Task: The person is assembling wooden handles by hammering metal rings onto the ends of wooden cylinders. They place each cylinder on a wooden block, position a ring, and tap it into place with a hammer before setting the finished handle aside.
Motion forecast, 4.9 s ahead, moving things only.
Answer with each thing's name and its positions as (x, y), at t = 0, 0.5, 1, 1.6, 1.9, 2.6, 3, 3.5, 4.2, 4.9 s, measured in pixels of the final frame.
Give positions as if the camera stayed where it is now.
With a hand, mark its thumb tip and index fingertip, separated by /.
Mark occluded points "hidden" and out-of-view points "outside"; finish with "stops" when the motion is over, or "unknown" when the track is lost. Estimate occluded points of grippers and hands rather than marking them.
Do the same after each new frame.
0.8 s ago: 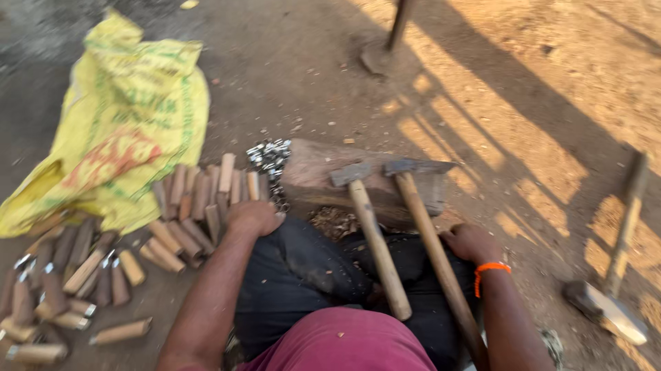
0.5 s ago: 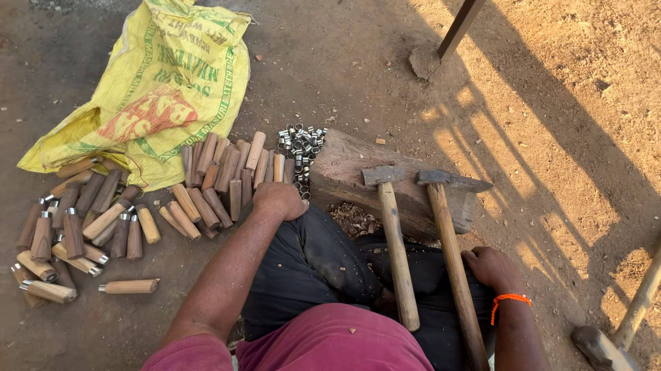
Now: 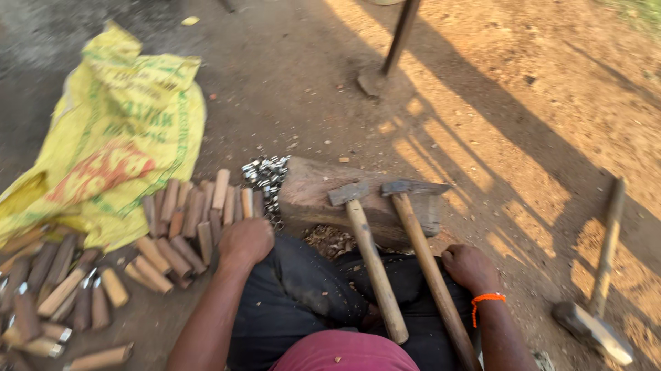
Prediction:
small hammer with wooden handle: (370, 256) (370, 256) (370, 256) (370, 256) (370, 256) (370, 256) (397, 266) (372, 297) (352, 297) (352, 297)
brown wooden cylinder: (215, 225) (215, 225) (215, 225) (215, 225) (215, 225) (215, 225) (215, 225) (201, 234) (263, 187) (356, 246)
left hand: (268, 227)/(260, 235) (228, 227)/(231, 234) (251, 264)/(219, 239) (350, 331)/(355, 295) (151, 273)/(213, 231) (136, 226)/(141, 225) (169, 247)/(164, 243) (224, 231)/(214, 226) (255, 215)/(258, 208) (248, 189)/(249, 183)
right hand: (446, 253)/(448, 256) (450, 255)/(448, 256) (449, 254)/(447, 256) (445, 260)/(444, 257) (436, 271)/(437, 266) (355, 285)/(365, 244) (396, 295)/(392, 249) (363, 305)/(365, 271) (309, 232)/(310, 204) (364, 264)/(363, 243)

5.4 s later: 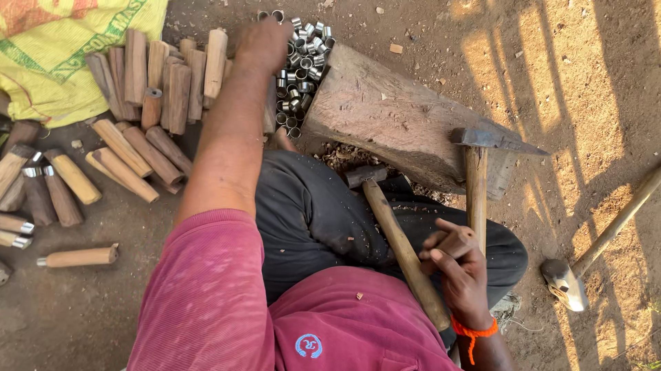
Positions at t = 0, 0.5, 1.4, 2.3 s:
brown wooden cylinder: (449, 250) (436, 241) (379, 123) (363, 76)
left hand: (274, 43)/(281, 38) (300, 45)/(297, 35) (389, 148)/(377, 109) (365, 90)/(361, 53)
right hand: (434, 251)/(439, 223) (419, 247)/(427, 217) (399, 247)/(423, 205) (393, 242)/(390, 216)

